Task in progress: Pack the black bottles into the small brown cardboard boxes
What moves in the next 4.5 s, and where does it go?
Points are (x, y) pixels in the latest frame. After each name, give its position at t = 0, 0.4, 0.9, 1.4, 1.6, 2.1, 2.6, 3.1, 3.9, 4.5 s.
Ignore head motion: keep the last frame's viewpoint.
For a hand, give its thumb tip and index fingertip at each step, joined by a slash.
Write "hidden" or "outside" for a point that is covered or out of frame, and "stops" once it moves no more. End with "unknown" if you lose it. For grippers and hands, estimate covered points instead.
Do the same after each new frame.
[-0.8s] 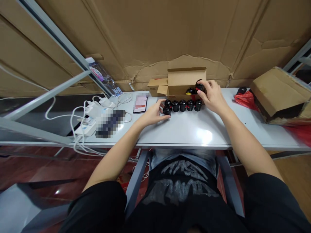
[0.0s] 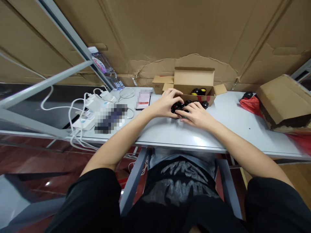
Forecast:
black bottle with red label: hidden hidden hidden (189, 91) (186, 88) (186, 95) (189, 92) (186, 96) (189, 111) (186, 111)
black bottle with red label: hidden hidden hidden (214, 85) (216, 83) (211, 84) (200, 104) (199, 104) (211, 97) (197, 110)
left hand: (179, 116)/(183, 105) (182, 107)/(182, 104) (199, 95)/(193, 93) (189, 96)/(189, 89) (186, 88)/(185, 83) (183, 92)/(184, 87) (184, 90)/(186, 86) (191, 102)/(187, 94) (189, 115)/(189, 105) (184, 120)/(186, 101)
right hand: (180, 119)/(175, 111) (202, 92)/(200, 93) (201, 92)/(199, 98) (212, 84)/(208, 83) (214, 84)/(208, 81) (213, 88)/(204, 83) (193, 102)/(193, 98) (195, 102)/(194, 103) (203, 99)/(203, 90) (195, 114)/(192, 107)

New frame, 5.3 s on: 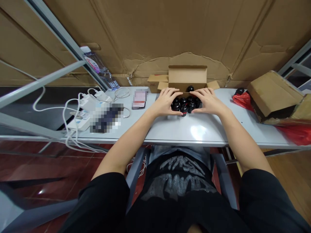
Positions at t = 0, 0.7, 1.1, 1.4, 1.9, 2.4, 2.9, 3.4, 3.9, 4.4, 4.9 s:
black bottle with red label: (190, 89) (192, 85) (203, 92) (199, 108) stops
left hand: (182, 115)/(183, 95) (182, 111)/(182, 92) (175, 113)/(174, 91) (179, 115)/(178, 93) (184, 113)/(182, 92) (183, 112)/(181, 92) (174, 113)/(175, 92) (171, 98)/(163, 95) (172, 112)/(164, 102) (170, 114)/(163, 105) (169, 114)/(163, 105)
right hand: (190, 110)/(189, 93) (191, 89)/(190, 86) (206, 92)/(205, 86) (201, 109)/(201, 106) (200, 108)/(198, 92) (198, 109)/(196, 94) (197, 110)/(196, 94) (200, 97)/(200, 91) (204, 92)/(203, 94) (199, 103)/(201, 102) (199, 112)/(201, 105)

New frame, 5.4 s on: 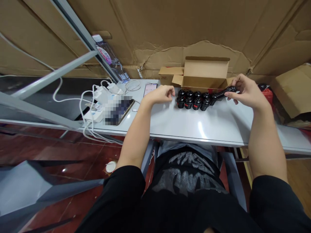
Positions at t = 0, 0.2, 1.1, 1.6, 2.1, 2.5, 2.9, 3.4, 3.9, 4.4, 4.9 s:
black bottle with red label: (225, 93) (222, 89) (218, 85) (215, 85) (217, 83) (212, 88) (211, 87) (214, 86) (213, 87) (214, 85) (211, 83)
left hand: (171, 101)/(172, 95) (168, 89)/(170, 85) (179, 88)/(178, 86) (182, 83)/(177, 85) (185, 89)/(181, 90) (196, 89)/(194, 84) (206, 94)/(214, 83) (208, 93)/(211, 83) (205, 95)/(211, 81) (208, 96)/(218, 85) (206, 97)/(215, 84)
right hand: (219, 96)/(232, 86) (218, 92)/(223, 82) (213, 91)/(215, 81) (213, 90)/(214, 80) (214, 88)/(215, 79) (209, 91)/(210, 85) (206, 92)/(211, 83) (209, 88)/(213, 82) (206, 93)/(214, 80) (204, 89)/(211, 80) (202, 88)/(211, 76)

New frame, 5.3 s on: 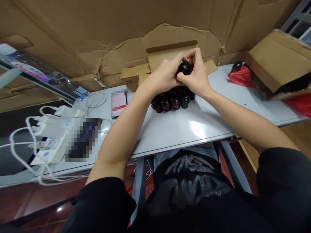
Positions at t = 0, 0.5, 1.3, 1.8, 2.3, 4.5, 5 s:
black bottle with red label: (183, 69) (157, 79) (159, 81) (160, 84) (158, 81) (169, 84) (169, 84)
left hand: (184, 84)/(188, 69) (165, 80)/(160, 69) (161, 88)/(163, 86) (158, 88)/(162, 84) (155, 88)/(159, 83) unknown
right hand: (174, 72)/(182, 61) (178, 76)/(179, 80) (176, 81)/(182, 86) (174, 77)/(177, 80) (160, 106)/(158, 101) unknown

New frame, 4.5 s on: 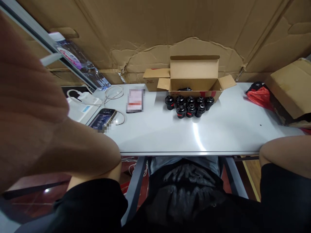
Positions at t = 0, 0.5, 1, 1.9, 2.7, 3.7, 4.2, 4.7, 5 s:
black bottle with red label: hidden hidden hidden (199, 86) (196, 86) (198, 78) (195, 81) stops
black bottle with red label: (185, 90) (185, 90) (181, 88) (173, 85) (174, 86) stops

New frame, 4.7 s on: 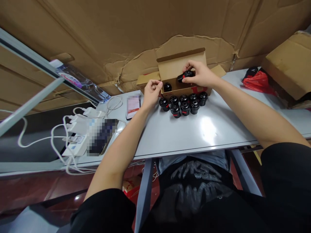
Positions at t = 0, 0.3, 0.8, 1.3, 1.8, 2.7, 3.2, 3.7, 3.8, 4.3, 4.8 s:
black bottle with red label: (186, 76) (185, 75) (186, 75) (185, 74) (173, 79) (187, 79) hidden hidden hidden hidden hidden
black bottle with red label: (175, 111) (175, 111) (175, 111) (175, 111) (175, 111) (175, 111) (175, 111) (173, 114) (172, 114) (170, 112) (180, 74)
left hand: (163, 81)/(158, 85) (165, 81)/(160, 86) (164, 82)/(160, 87) (162, 80)/(162, 82) (165, 86)/(166, 73) (165, 89)/(167, 88) (164, 87)/(166, 93) (161, 84)/(164, 88) (159, 84)/(163, 87) (154, 83)/(164, 88) (167, 87)/(166, 82)
right hand: (182, 83)/(185, 72) (182, 85)/(184, 72) (181, 83)/(185, 73) (179, 82)/(183, 72) (170, 87)/(172, 76) (182, 81)/(183, 83) (181, 84)/(181, 87) (173, 111)/(171, 108) (171, 112)/(169, 110) (169, 113)/(168, 114) (170, 79)/(174, 72)

